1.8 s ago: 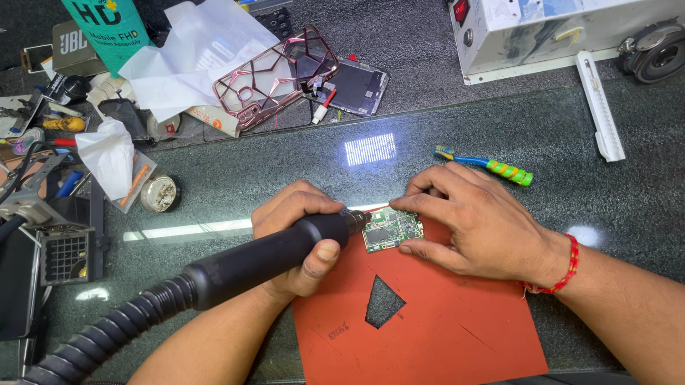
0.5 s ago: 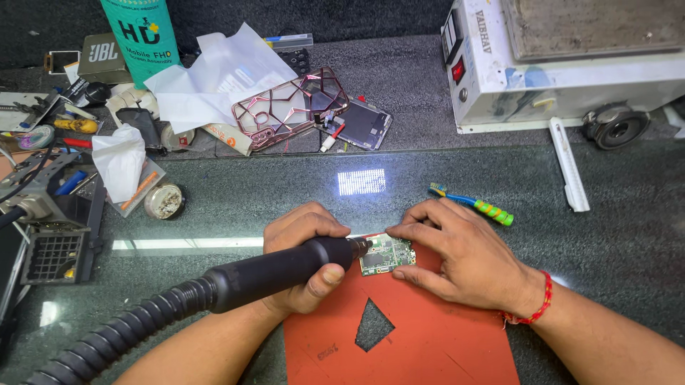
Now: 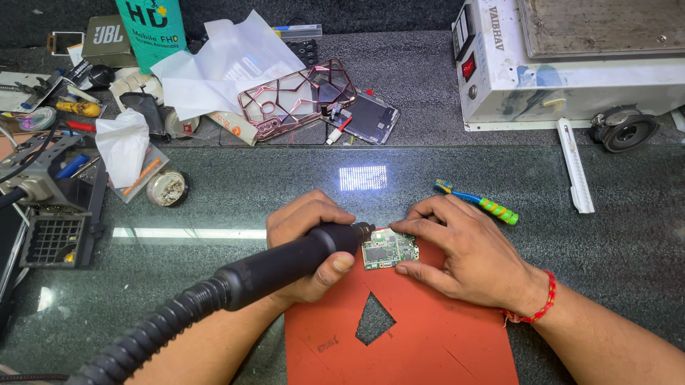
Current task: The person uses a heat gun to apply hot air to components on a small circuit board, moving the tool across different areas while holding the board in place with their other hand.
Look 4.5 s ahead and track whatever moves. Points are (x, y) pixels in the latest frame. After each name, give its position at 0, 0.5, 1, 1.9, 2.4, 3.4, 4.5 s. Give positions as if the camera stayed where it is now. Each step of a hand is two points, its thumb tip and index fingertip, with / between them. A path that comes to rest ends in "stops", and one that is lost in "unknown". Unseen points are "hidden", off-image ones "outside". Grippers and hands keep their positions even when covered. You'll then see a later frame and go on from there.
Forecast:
black heat gun with ribbed hose: (291, 262) (280, 243) (274, 240) (281, 256) (294, 271) (286, 232) (277, 232)
left hand: (352, 263)/(346, 224) (326, 238)/(332, 214) (320, 230)/(328, 218) (325, 255)/(332, 230) (340, 283)/(351, 242) (352, 235)/(336, 223) (327, 225)/(328, 223)
right hand: (403, 271)/(396, 228) (402, 271)/(398, 229) (402, 270)/(397, 226) (403, 263)/(399, 220) (389, 283)/(391, 224) (398, 270)/(392, 222) (403, 265)/(395, 221)

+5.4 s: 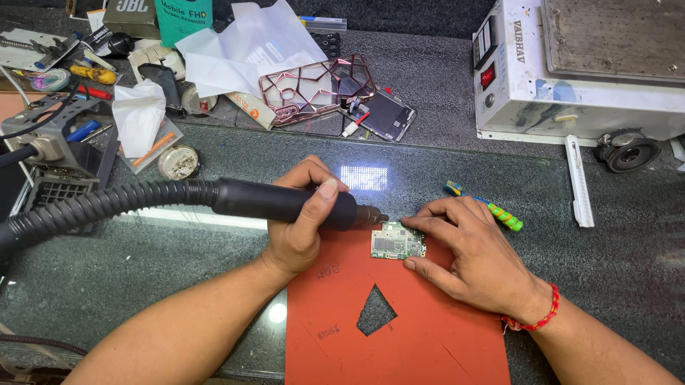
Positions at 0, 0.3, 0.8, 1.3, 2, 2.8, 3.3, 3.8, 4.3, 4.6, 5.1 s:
black heat gun with ribbed hose: (291, 204) (297, 204) (293, 201) (309, 205) (309, 208) (299, 213) (303, 225) (304, 230) (309, 240) (311, 246) (312, 249)
left hand: (331, 188)/(338, 198) (337, 188)/(339, 199) (321, 182)/(336, 199) (339, 194)/(348, 208) (342, 197)/(347, 211) (335, 210)/(348, 220) (338, 230)/(353, 230) (341, 232)/(353, 222) (348, 249)/(360, 228) (350, 255)/(359, 233) (354, 262)/(361, 238)
right hand: (411, 265)/(407, 222) (408, 265)/(406, 223) (410, 265)/(408, 223) (413, 269)/(409, 225) (403, 274)/(399, 232) (411, 271)/(409, 234) stops

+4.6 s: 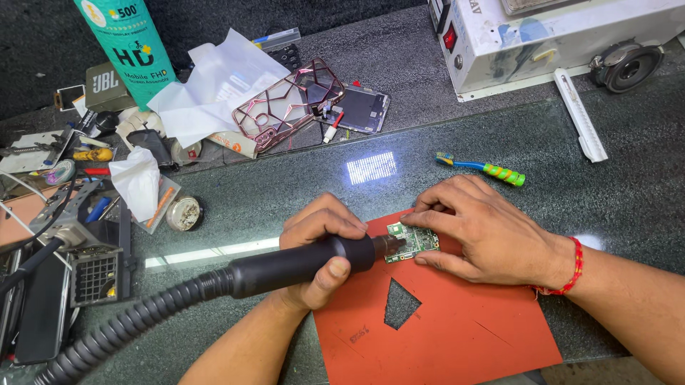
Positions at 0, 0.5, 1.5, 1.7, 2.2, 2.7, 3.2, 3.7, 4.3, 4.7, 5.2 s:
black heat gun with ribbed hose: (308, 264) (310, 267) (310, 268) (309, 268) (306, 280) (301, 275) (300, 281) (304, 278) (300, 273) (303, 282) (298, 278)
left hand: (344, 266)/(356, 236) (350, 271)/(359, 240) (352, 268)/(357, 239) (351, 270)/(356, 240) (350, 285)/(352, 250) (345, 276)/(351, 243) (343, 288)/(352, 253) (350, 286)/(353, 251) (345, 275)/(349, 244) (346, 292)/(355, 253) (344, 281)/(347, 251)

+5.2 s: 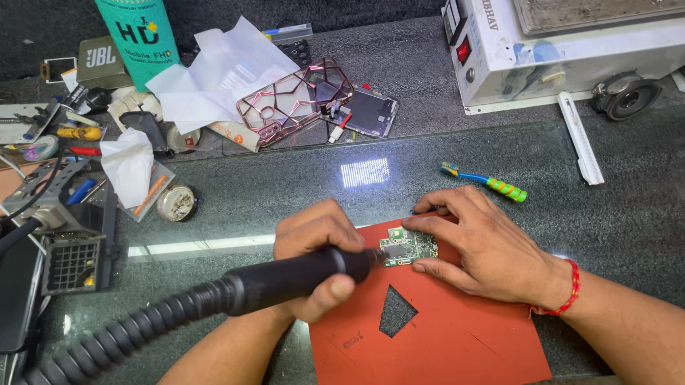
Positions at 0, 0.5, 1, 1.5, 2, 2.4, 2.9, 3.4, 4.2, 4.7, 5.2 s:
black heat gun with ribbed hose: (302, 278) (296, 261) (304, 266) (306, 263) (302, 267) (293, 254) (299, 257) (293, 244) (296, 254) (292, 255) (297, 270)
left hand: (352, 284)/(351, 253) (335, 259)/(343, 231) (348, 268)/(352, 236) (353, 264)/(349, 233) (349, 277)/(345, 238) (331, 261)/(342, 225) (339, 264)/(344, 231) (330, 242)/(340, 221) (335, 265)/(342, 238) (334, 257)/(334, 226) (342, 280)/(344, 243)
right hand: (420, 272)/(408, 226) (420, 272)/(409, 227) (420, 274)/(409, 229) (421, 272)/(407, 226) (425, 273)/(410, 229) (427, 270)/(409, 225) (424, 265)/(412, 220) (429, 261)/(414, 218) (421, 262)/(409, 219) stops

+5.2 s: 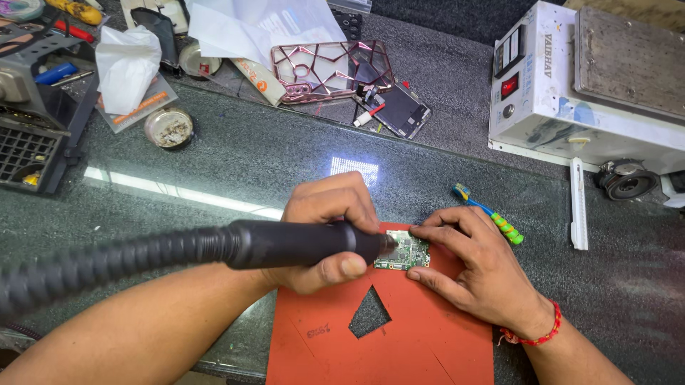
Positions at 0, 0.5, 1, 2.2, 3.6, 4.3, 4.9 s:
black heat gun with ribbed hose: (308, 245) (307, 241) (305, 238) (313, 232) (308, 238) (307, 250) (307, 251)
left hand: (362, 271)/(360, 235) (360, 266)/(360, 234) (358, 266)/(348, 237) (359, 252)/(350, 240) (360, 262)/(354, 243) (361, 285)/(356, 257) (362, 279)/(356, 244)
right hand: (412, 277)/(415, 233) (412, 277)/(415, 233) (410, 276)/(414, 232) (399, 264)/(408, 221) (400, 282)/(407, 235) (403, 273)/(409, 229) (403, 274)/(409, 228)

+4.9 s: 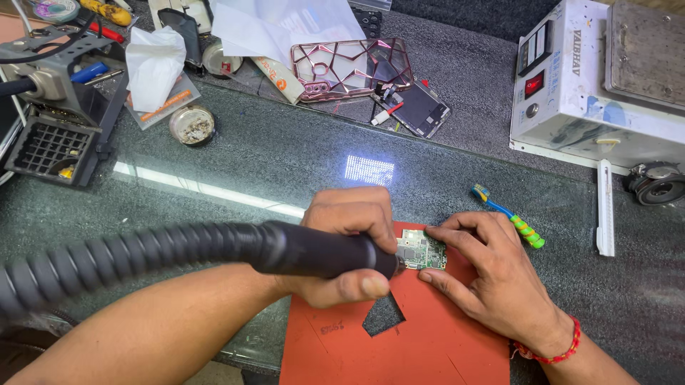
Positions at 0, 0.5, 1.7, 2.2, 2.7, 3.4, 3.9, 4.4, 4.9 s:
black heat gun with ribbed hose: (330, 255) (328, 231) (330, 249) (333, 255) (331, 249) (326, 234) (292, 224) (346, 215) (343, 246)
left hand: (385, 285)/(378, 248) (389, 248)/(375, 227) (391, 271)/(379, 241) (398, 274)/(377, 239) (392, 269)/(380, 243) (387, 247)/(382, 228) (359, 235)/(347, 218) (385, 206)/(375, 209) (406, 259)/(397, 236)
right hand: (425, 277)/(431, 231) (424, 278)/(430, 232) (428, 279)/(433, 236) (427, 281)/(432, 235) (429, 280)/(435, 235) (453, 379)/(438, 315) (396, 326)/(392, 297) (413, 315)/(410, 297) (458, 312)/(466, 282)

